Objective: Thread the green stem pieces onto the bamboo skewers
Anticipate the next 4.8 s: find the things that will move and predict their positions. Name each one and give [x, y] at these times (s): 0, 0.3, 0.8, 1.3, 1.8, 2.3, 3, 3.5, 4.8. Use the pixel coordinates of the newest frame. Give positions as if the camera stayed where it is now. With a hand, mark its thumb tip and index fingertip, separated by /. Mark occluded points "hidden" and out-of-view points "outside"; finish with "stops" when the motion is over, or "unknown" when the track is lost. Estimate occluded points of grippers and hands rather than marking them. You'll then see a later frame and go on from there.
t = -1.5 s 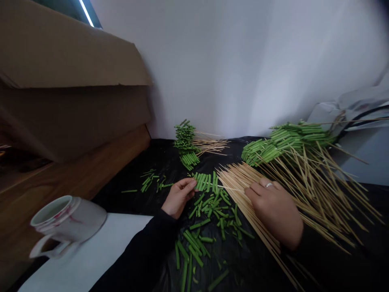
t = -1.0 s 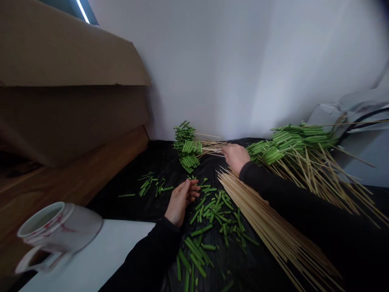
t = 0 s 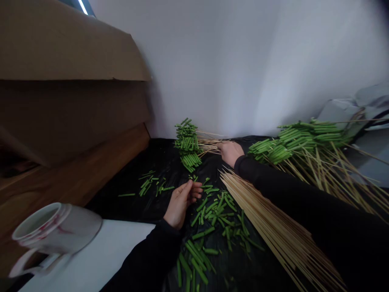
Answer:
bamboo skewer: hidden hidden hidden [280, 210] [296, 193] [287, 196] [244, 207] [244, 199] [243, 197]
left hand: [195, 180]/[202, 186] [197, 180]/[203, 186] [200, 183]/[204, 186] [200, 183]/[204, 186] [201, 184]/[203, 187] [200, 184]/[203, 187] [208, 193]/[210, 190] [219, 199]/[218, 200] [206, 185]/[202, 188]
right hand: [219, 152]/[220, 151] [240, 173]/[240, 176] [284, 235]/[274, 232] [285, 217]/[283, 221] [309, 205]/[299, 202] [286, 199]/[293, 200] [253, 212]/[250, 214] [252, 206]/[246, 203] [254, 205]/[243, 193]

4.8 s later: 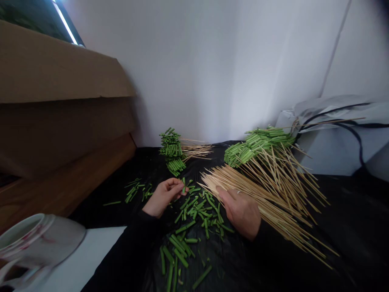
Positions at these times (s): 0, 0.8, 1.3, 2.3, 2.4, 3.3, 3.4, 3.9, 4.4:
bamboo skewer: [217, 192] [207, 197] [206, 199] [206, 199] [206, 199] [206, 202] stops
green stem piece: [184, 185] [185, 191] [188, 194] [189, 195] stops
left hand: [186, 184]/[184, 188] [186, 192]/[188, 191] [188, 194]/[191, 193] [189, 196]/[191, 193] [189, 196]/[192, 192] [190, 198]/[190, 193] [190, 197]/[190, 194] [191, 198]/[191, 195] [192, 199]/[191, 197]
right hand: [225, 197]/[217, 189] [215, 202]/[208, 196] [213, 205]/[206, 197] [213, 206]/[206, 197] [213, 205]/[206, 197] [216, 207]/[207, 200] stops

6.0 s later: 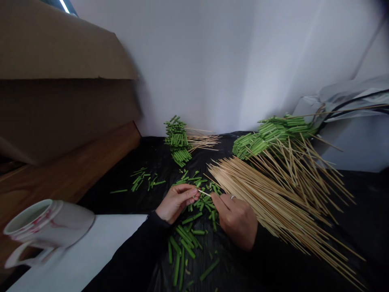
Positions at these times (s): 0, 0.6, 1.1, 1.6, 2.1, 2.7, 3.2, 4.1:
bamboo skewer: [211, 195] [210, 196] [208, 195] [220, 185] [219, 187] [216, 191] [215, 192] [215, 194]
green stem piece: [198, 189] [199, 190] [205, 196] [208, 180] [206, 182] [204, 186] [203, 188] [202, 189]
left hand: [199, 190]/[198, 191] [200, 191]/[199, 191] [206, 196]/[205, 196] [197, 189]/[195, 189] [201, 195]/[201, 197] [192, 184]/[193, 180] stops
right hand: [220, 202]/[212, 194] [217, 203]/[211, 194] [212, 201]/[208, 197] [228, 191]/[222, 187] [226, 193]/[220, 188] [224, 197]/[216, 190] [224, 198]/[215, 192] [222, 201]/[214, 194]

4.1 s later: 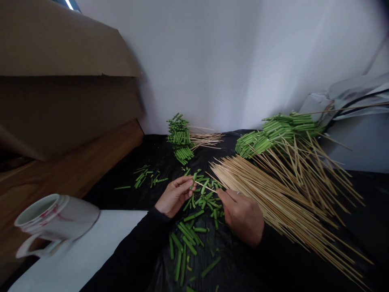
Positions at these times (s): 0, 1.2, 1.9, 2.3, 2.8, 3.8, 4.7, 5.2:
green stem piece: [194, 180] [201, 188] [205, 182] [203, 183] [202, 186] stops
left hand: [195, 182]/[195, 179] [203, 188]/[202, 187] [196, 191]/[196, 193] [196, 183]/[195, 176] [192, 180]/[195, 177] [194, 183]/[195, 181] [196, 184]/[196, 183] [198, 185]/[198, 185]

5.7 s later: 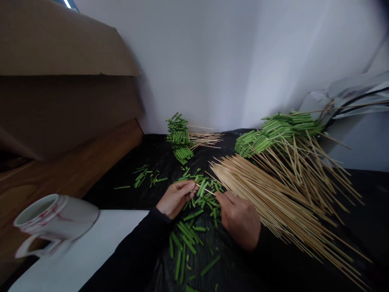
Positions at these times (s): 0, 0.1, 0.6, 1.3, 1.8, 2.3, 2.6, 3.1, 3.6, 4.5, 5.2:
bamboo skewer: [215, 195] [215, 195] [213, 193] [212, 194] [211, 195] [210, 195] [214, 191] [212, 195] [213, 191] [221, 185] [224, 185]
green stem piece: [204, 189] [204, 189] [202, 187] [199, 184] [196, 184] [193, 185] [199, 188] [209, 192] [212, 190] [218, 184] [221, 182]
green stem piece: [201, 187] [201, 188] [200, 186] [196, 183] [194, 183] [191, 184] [197, 187] [207, 191] [209, 190] [215, 182] [219, 181]
green stem piece: [196, 183] [196, 183] [197, 186] [200, 189] [199, 190] [205, 195] [211, 190] [204, 190] [207, 189] [212, 181] [216, 179]
left hand: [198, 184]/[197, 186] [198, 184]/[197, 186] [199, 185]/[198, 188] [202, 188]/[201, 186] [202, 189]/[200, 187] [207, 193]/[204, 189] [199, 184]/[200, 184] [205, 189]/[203, 190] [196, 181]/[195, 181] [148, 220]/[172, 220] [198, 196]/[185, 207]
right hand: [223, 201]/[215, 195] [223, 201]/[215, 195] [220, 199]/[212, 194] [219, 200]/[212, 199] [217, 201]/[210, 198] [216, 200]/[210, 199] [220, 196]/[214, 199] [218, 199]/[212, 201] [220, 197]/[214, 198] [227, 193]/[219, 187] [230, 189]/[223, 185]

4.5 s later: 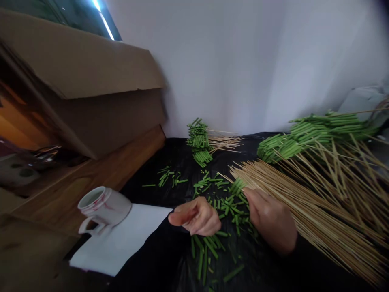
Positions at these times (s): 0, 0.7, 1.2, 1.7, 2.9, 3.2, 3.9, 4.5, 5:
bamboo skewer: [243, 190] [246, 190] [253, 185] [252, 186] [238, 196] [239, 197] [237, 198] stops
green stem piece: [240, 188] [243, 187] [249, 182] [249, 183] [236, 195] [236, 196] [235, 197] stops
green stem piece: [237, 187] [241, 185] [247, 180] [246, 181] [233, 194] [234, 195] [232, 196] stops
green stem piece: [234, 185] [237, 183] [244, 178] [244, 179] [230, 192] [230, 193] [229, 195] stops
left hand: [176, 215]/[195, 219] [220, 199]/[206, 208] [218, 194]/[217, 196] unknown
right hand: [250, 198]/[241, 192] [253, 195]/[245, 190] [257, 189]/[251, 185] [257, 190]/[251, 186] [247, 203]/[238, 196] [247, 204]/[238, 198] [245, 205]/[236, 198] [245, 206]/[236, 200] [245, 207]/[235, 201]

